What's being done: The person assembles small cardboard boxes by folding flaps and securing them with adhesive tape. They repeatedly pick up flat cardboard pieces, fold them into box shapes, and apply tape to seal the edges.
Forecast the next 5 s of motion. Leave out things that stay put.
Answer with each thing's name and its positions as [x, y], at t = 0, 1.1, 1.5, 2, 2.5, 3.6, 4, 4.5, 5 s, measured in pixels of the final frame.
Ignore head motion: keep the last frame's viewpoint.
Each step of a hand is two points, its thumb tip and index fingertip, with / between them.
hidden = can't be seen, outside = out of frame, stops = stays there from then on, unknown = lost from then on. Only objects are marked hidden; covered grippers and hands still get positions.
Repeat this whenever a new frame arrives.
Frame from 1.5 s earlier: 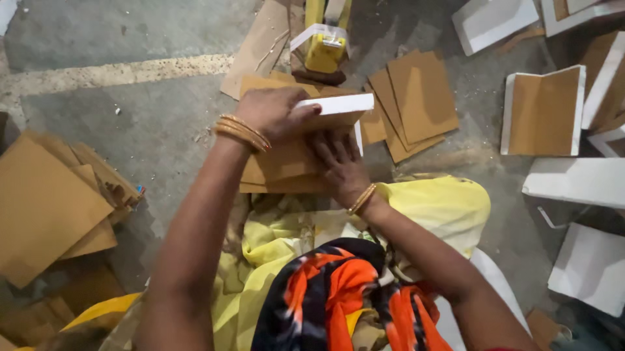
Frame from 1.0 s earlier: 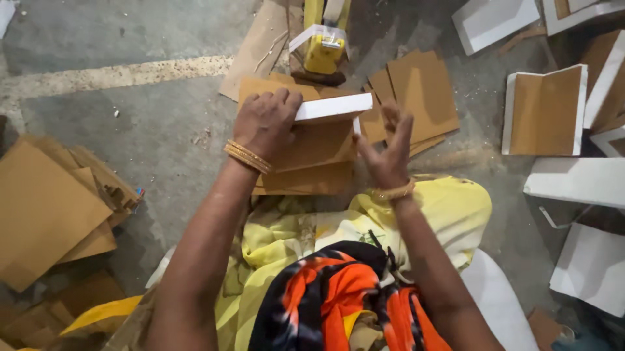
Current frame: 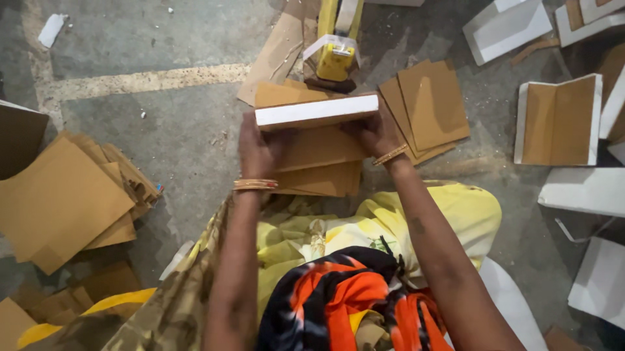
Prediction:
cardboard-lined white foam corner piece: [314, 132] [304, 125] [305, 127] [304, 126] [304, 125] [314, 137] [339, 134] [343, 134] [367, 120]
left hand: [288, 128]/[270, 115] [297, 116]/[301, 98] [294, 110]/[299, 93] [296, 111]/[299, 98] [296, 108]/[301, 94] [310, 119]/[317, 104] [291, 121]/[301, 102] [289, 120]/[303, 103] [315, 111]/[322, 90]
right hand: [342, 125]/[350, 102] [343, 43]/[340, 46] [344, 133]/[340, 126] [348, 122]/[359, 100] [342, 69]/[355, 40] [370, 99]/[373, 81] [386, 133]/[384, 110] [351, 41]/[348, 45] [331, 130]/[329, 127]

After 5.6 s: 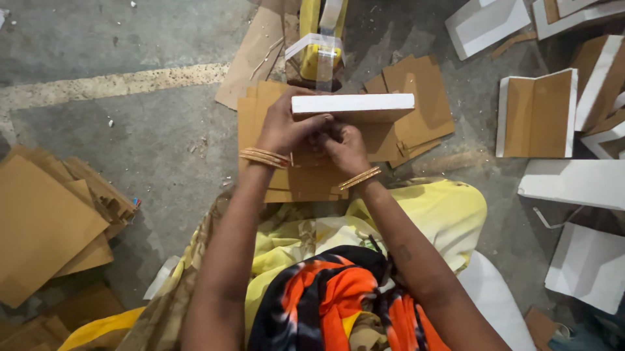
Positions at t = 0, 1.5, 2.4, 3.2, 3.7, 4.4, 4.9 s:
cardboard-lined white foam corner piece: [356, 123] [346, 148] [349, 150] [346, 145] [340, 97] [307, 139] [306, 137]
narrow brown cardboard strip: hidden hidden hidden hidden hidden [377, 145] [411, 132]
left hand: [325, 120]/[314, 100] [298, 150]/[305, 127] [324, 147]/[321, 117] [291, 138]/[299, 114] [321, 129]/[281, 81] [299, 127]/[299, 106] [299, 131]/[298, 108]
right hand: [317, 135]/[313, 133] [311, 100]/[317, 50] [317, 108]/[310, 89] [312, 113]/[312, 89] [367, 124]/[386, 100] [376, 160]/[388, 124] [415, 148]/[408, 131]

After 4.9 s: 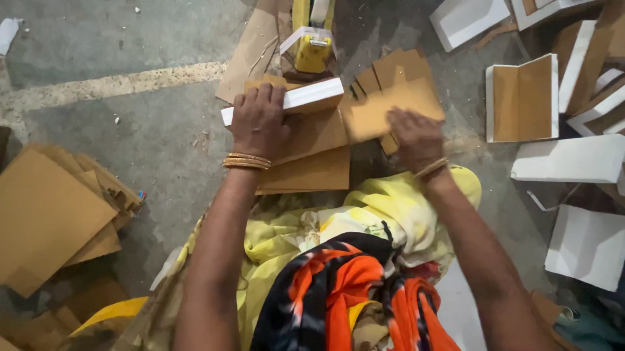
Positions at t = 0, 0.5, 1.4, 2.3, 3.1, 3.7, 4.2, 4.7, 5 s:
cardboard-lined white foam corner piece: [293, 123] [292, 120] [290, 121] [290, 121] [295, 129] [300, 134] [327, 128] [338, 128] [337, 128]
narrow brown cardboard strip: [393, 110] [490, 165] stops
left hand: [286, 117]/[284, 94] [281, 117]/[283, 93] [278, 110]/[282, 93] [280, 116]/[285, 93] [289, 120]/[297, 104] [293, 121]/[303, 102] [275, 119]/[283, 96] [286, 127]/[292, 101] [284, 126]/[293, 100]
right hand: [401, 131]/[393, 115] [481, 114]/[503, 99] [328, 105]/[326, 103] [344, 80]/[344, 53] [323, 103]/[331, 65] [351, 110]/[350, 89] [361, 119]/[364, 105] [359, 38]/[350, 42] [319, 44]/[319, 47]

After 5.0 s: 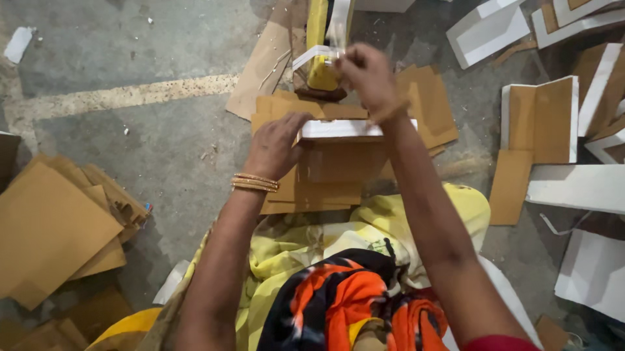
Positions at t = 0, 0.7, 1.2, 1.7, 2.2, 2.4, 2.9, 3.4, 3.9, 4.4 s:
cardboard-lined white foam corner piece: [352, 148] [360, 136] [352, 139] [357, 142] [357, 139] [358, 138] [359, 134] [357, 143] [353, 140] [355, 154]
left hand: [298, 144]/[308, 119] [321, 132]/[320, 108] [318, 138]/[313, 109] [316, 143]/[313, 110] [305, 134]/[310, 101] [319, 136]/[314, 106] [315, 135]/[311, 101] [318, 142]/[316, 112] [317, 140]/[315, 113] [308, 156]/[308, 131]
right hand: [337, 64]/[337, 66] [322, 149]/[319, 143] [355, 117]/[359, 102] [330, 81]/[342, 47] [327, 84]/[341, 51] [331, 84]/[342, 50] [333, 84]/[348, 48] [329, 80]/[357, 47] [328, 94]/[342, 51] [316, 116]/[312, 103]

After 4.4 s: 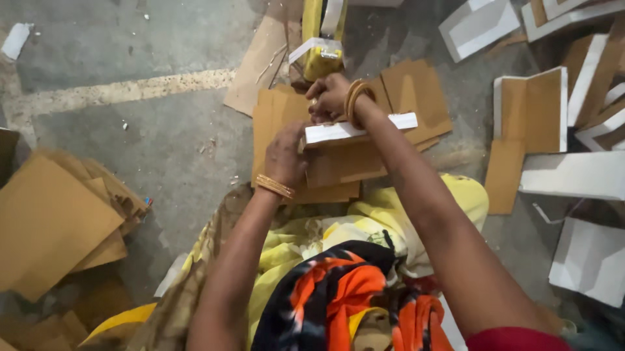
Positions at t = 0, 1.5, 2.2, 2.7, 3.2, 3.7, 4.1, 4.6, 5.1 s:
cardboard-lined white foam corner piece: [353, 146] [396, 85] hidden hidden hidden hidden hidden hidden hidden
white L-shaped foam piece: [478, 27] [478, 27] [478, 27] [473, 22] [367, 177] [335, 213] [338, 222] [336, 230] [340, 230]
large brown cardboard sheet: [283, 117] [283, 117] [283, 117] [283, 117] [283, 117] [283, 117] [283, 117] [320, 157] [322, 162]
left hand: [307, 149]/[308, 123] [329, 146]/[316, 118] [331, 130]/[308, 102] [335, 129]/[310, 102] [309, 127]/[307, 101] [273, 141]/[273, 120] [276, 141]/[278, 127] [309, 164]/[321, 114] [316, 143]/[317, 119]
right hand: [315, 109]/[311, 96] [411, 85]/[421, 54] [447, 56]/[456, 18] [483, 17]/outside [374, 172]/[388, 155] [370, 217]/[351, 196] [368, 228]/[359, 216] [363, 247]/[353, 228] [371, 246]/[362, 235]

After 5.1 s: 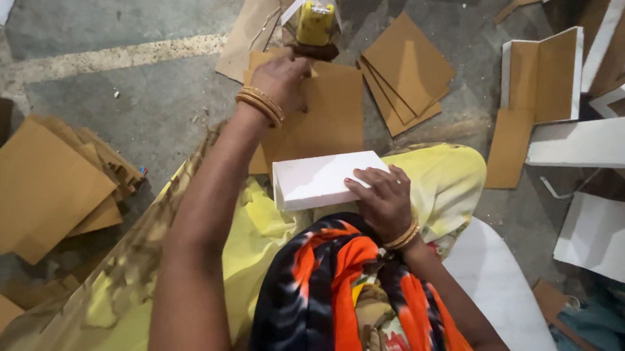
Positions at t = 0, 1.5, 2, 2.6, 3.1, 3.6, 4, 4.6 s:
white L-shaped foam piece: [327, 180] [290, 147] [305, 135] [309, 107] [310, 105] [323, 93] [325, 87] [319, 76]
large brown cardboard sheet: [312, 115] [304, 102] [307, 108] [309, 81] [312, 76] [319, 69] stops
small brown cardboard sheet: [408, 64] [408, 64] [408, 64] [408, 64] [408, 64] [408, 64] [408, 64] [415, 33]
left hand: [307, 96]/[307, 70] [290, 77]/[298, 54] [301, 141]/[299, 105] [306, 112]/[298, 81] [283, 104]/[272, 77] [289, 97]/[277, 68] [319, 99]/[301, 73] [321, 94]/[301, 68]
right hand: [359, 197]/[349, 182] [321, 150]/[310, 128] [318, 135]/[319, 108] [327, 109]/[360, 66] [328, 107]/[350, 83] [332, 100]/[352, 67] [379, 79]/[390, 51] [413, 57]/[442, 26]

